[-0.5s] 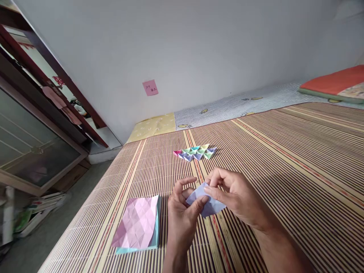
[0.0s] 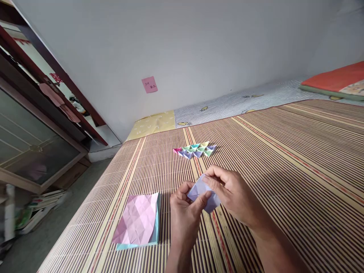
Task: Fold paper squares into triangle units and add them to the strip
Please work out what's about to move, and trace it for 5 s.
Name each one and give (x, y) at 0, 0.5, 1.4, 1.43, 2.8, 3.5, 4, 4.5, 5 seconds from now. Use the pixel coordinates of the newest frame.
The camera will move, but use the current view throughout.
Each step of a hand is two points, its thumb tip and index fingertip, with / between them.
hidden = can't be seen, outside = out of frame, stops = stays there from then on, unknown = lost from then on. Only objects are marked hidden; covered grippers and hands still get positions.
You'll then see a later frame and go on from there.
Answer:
lavender origami paper: (204, 193) (210, 200) (207, 198) (207, 198) (204, 191) (183, 177) (199, 176) (195, 180) (195, 185)
left hand: (211, 189)/(202, 192) (213, 194)/(210, 196) (210, 191)/(209, 191) (211, 192)/(210, 192) (205, 185)/(203, 183) (183, 180)/(179, 183) (193, 183)/(187, 179) (193, 185)/(189, 185) (198, 188)/(196, 190)
right hand: (203, 176)/(207, 188) (201, 187)/(204, 191) (204, 182)/(206, 184) (202, 185)/(204, 187) (201, 183)/(208, 188) (203, 173)/(197, 166) (196, 178)/(197, 183) (198, 184)/(201, 187) (199, 184)/(202, 190)

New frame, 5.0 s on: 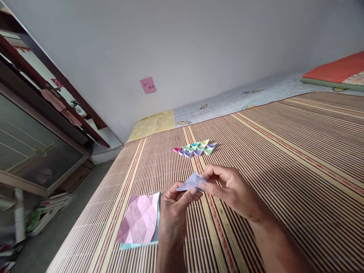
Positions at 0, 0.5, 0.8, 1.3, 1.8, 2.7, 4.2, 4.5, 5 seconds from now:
left hand: (197, 187)/(195, 189) (198, 186)/(196, 188) (198, 187)/(195, 193) (194, 184)/(190, 185) (194, 183)/(192, 187) (195, 184)/(192, 191) (196, 184)/(191, 193) (194, 184)/(185, 182) (202, 184)/(200, 192)
right hand: (198, 182)/(201, 188) (198, 182)/(207, 191) (199, 181)/(203, 191) (199, 180)/(205, 190) (198, 179)/(200, 186) (198, 180)/(199, 184) (198, 180)/(201, 186) (196, 180)/(195, 180) (198, 174)/(201, 183)

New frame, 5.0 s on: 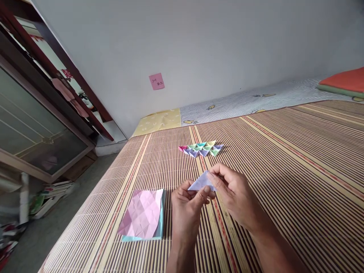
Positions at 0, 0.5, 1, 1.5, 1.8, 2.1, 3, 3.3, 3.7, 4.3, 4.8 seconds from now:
lavender origami paper: (203, 183) (207, 187) (200, 182) (202, 185) (209, 187) (210, 183) (216, 193) (200, 180) (204, 188) (202, 181) (190, 178)
left hand: (211, 184)/(208, 191) (212, 186)/(213, 192) (203, 183)/(202, 187) (206, 184)/(205, 192) (218, 189)/(213, 198) (215, 184)/(220, 198) (222, 193)/(219, 204) (201, 180)/(202, 186) (197, 181)/(195, 185) (194, 180)/(195, 188) (189, 178)/(185, 183)
right hand: (208, 173)/(210, 183) (208, 176)/(211, 186) (202, 187)/(211, 192) (214, 176)/(214, 180) (208, 176)/(211, 186) (210, 172)/(213, 183) (211, 174)/(211, 181) (207, 179)/(210, 186) (204, 177)/(213, 188) (201, 179)/(213, 189) (197, 195)/(211, 202)

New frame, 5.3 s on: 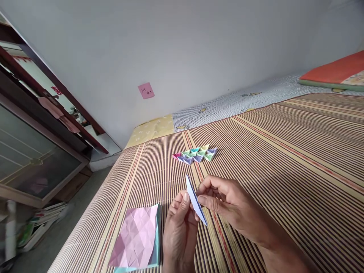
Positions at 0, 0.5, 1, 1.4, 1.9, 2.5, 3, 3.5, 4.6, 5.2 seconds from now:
lavender origami paper: (195, 200) (198, 195) (193, 186) (186, 193) (191, 197) (187, 204) (192, 205) (198, 204) (209, 208) (194, 204)
left hand: (192, 195)/(191, 200) (188, 193)/(187, 195) (197, 199)/(185, 201) (192, 195)/(185, 198) (197, 198)/(187, 205) (184, 198)/(181, 201) (189, 201)/(193, 207) (192, 203)/(204, 207) (212, 201)/(220, 207) (194, 197)/(197, 204)
right hand: (196, 197)/(199, 201) (200, 194)/(201, 203) (205, 186)/(203, 195) (197, 190)/(188, 195) (198, 196)/(186, 194) (197, 197)/(186, 196) (197, 190)/(193, 195) (201, 188)/(199, 200) (205, 187)/(211, 202) (201, 193)/(209, 207)

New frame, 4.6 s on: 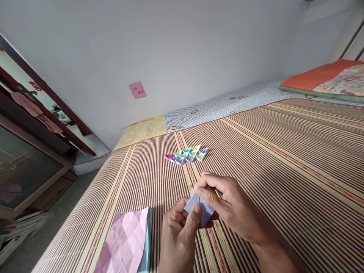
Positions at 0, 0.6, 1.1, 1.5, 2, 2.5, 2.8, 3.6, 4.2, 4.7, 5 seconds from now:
lavender origami paper: (200, 209) (184, 206) (190, 212) (191, 203) (193, 197) (186, 198) (193, 203) (190, 211) (191, 197) (189, 202) (189, 202)
left hand: (203, 202)/(210, 207) (184, 199)/(188, 205) (183, 199)/(183, 207) (181, 197)/(182, 208) (183, 196)/(185, 210) (176, 194)/(178, 204) (181, 195)/(184, 209) (183, 197)/(184, 203) (186, 206)/(186, 196) (186, 215)/(186, 200) (190, 216)/(187, 200)
right hand: (196, 187)/(201, 203) (191, 194)/(199, 208) (195, 195)/(202, 209) (190, 194)/(197, 209) (191, 191)/(202, 205) (192, 197)/(201, 209) (183, 200)/(198, 210) (183, 209)/(199, 216) (187, 190)/(192, 199) (185, 192)/(196, 210) (184, 190)/(196, 209)

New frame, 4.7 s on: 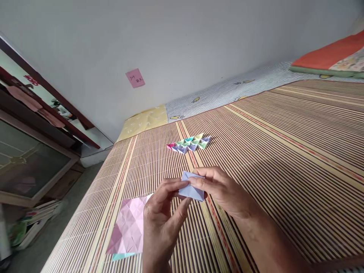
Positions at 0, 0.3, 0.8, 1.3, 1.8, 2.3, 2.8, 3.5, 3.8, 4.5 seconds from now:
lavender origami paper: (192, 187) (193, 186) (192, 188) (186, 186) (184, 186) (186, 188) (188, 189) (188, 193) (180, 190) (186, 194)
left hand: (189, 198)/(189, 184) (193, 199)/(190, 184) (185, 192)/(189, 185) (177, 186)/(177, 181) (178, 183)/(176, 183) (181, 184)/(179, 181) (182, 183)/(182, 182) (189, 184)/(189, 193) (179, 182)/(180, 191) (191, 185)/(190, 194)
right hand: (188, 177)/(199, 193) (187, 175)/(199, 192) (191, 169)/(198, 196) (187, 182)/(190, 186) (186, 179)/(191, 187) (186, 178)/(188, 186) (187, 177)/(188, 183) (185, 178)/(184, 177) (179, 187)/(188, 197) (182, 179)/(186, 188)

